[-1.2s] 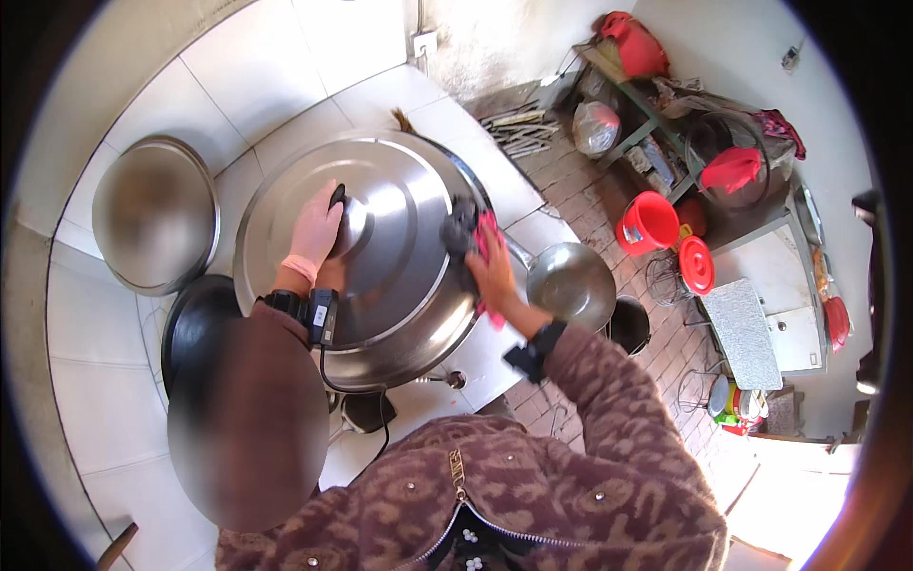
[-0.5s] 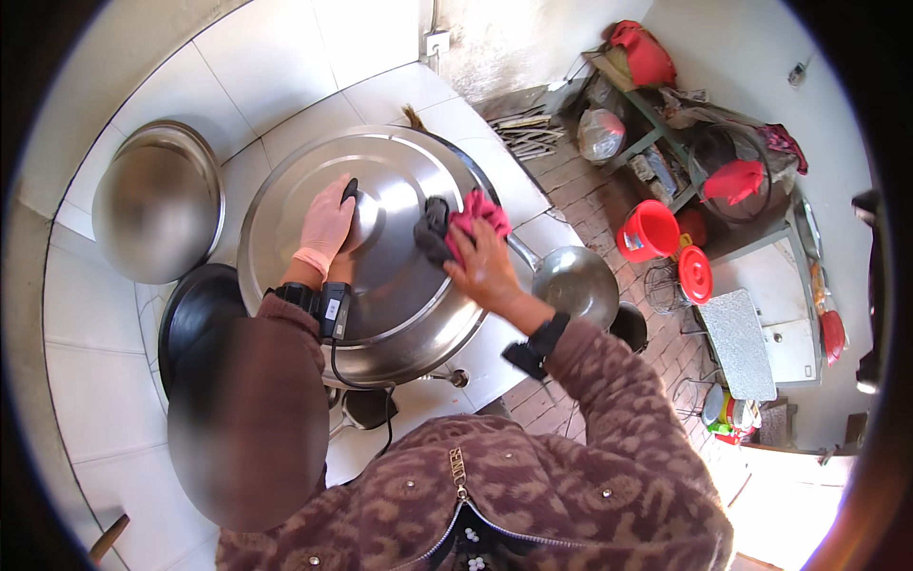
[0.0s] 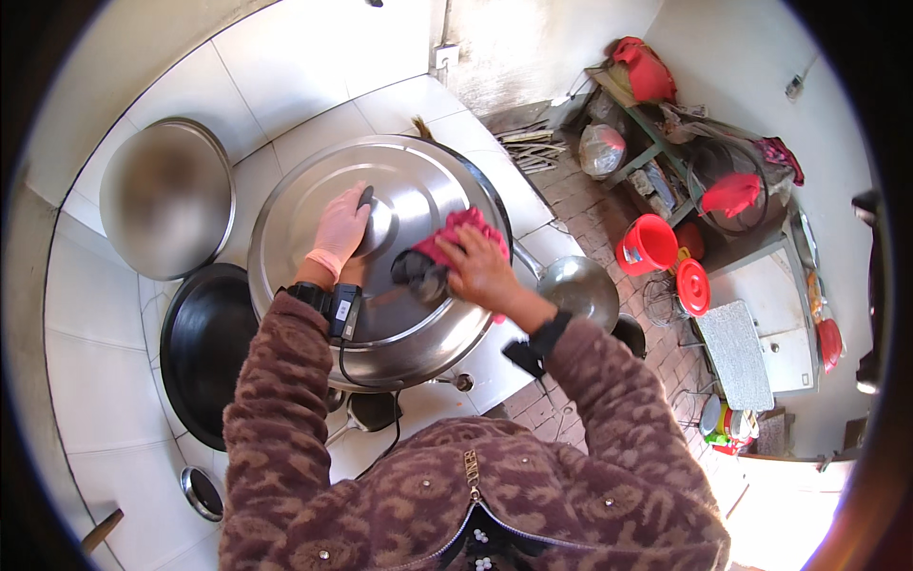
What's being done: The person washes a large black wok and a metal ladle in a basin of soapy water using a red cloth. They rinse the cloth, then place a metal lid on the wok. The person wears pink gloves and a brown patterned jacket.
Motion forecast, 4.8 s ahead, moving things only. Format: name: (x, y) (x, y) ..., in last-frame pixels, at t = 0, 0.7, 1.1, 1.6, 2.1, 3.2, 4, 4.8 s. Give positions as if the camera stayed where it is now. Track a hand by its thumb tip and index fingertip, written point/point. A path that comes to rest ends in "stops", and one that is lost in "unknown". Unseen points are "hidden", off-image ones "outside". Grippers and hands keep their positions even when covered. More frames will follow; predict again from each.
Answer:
red and dark gray cloth: (445, 251) (409, 211) (439, 258) (479, 323) (501, 295) (415, 326) (520, 306) (543, 296)
left hand: (365, 207)/(362, 184) (364, 194)/(350, 173) (355, 203)/(355, 175) (355, 199)/(354, 173) (352, 198)/(353, 171) (359, 203)/(359, 175) (349, 208)/(360, 176) (336, 196)/(362, 167)
right hand: (452, 272)/(442, 237) (383, 251)/(383, 223) (445, 285)/(447, 251) (471, 354)/(473, 341) (503, 314)/(496, 296) (422, 376)/(395, 366) (531, 316)/(517, 302) (560, 307)/(547, 288)

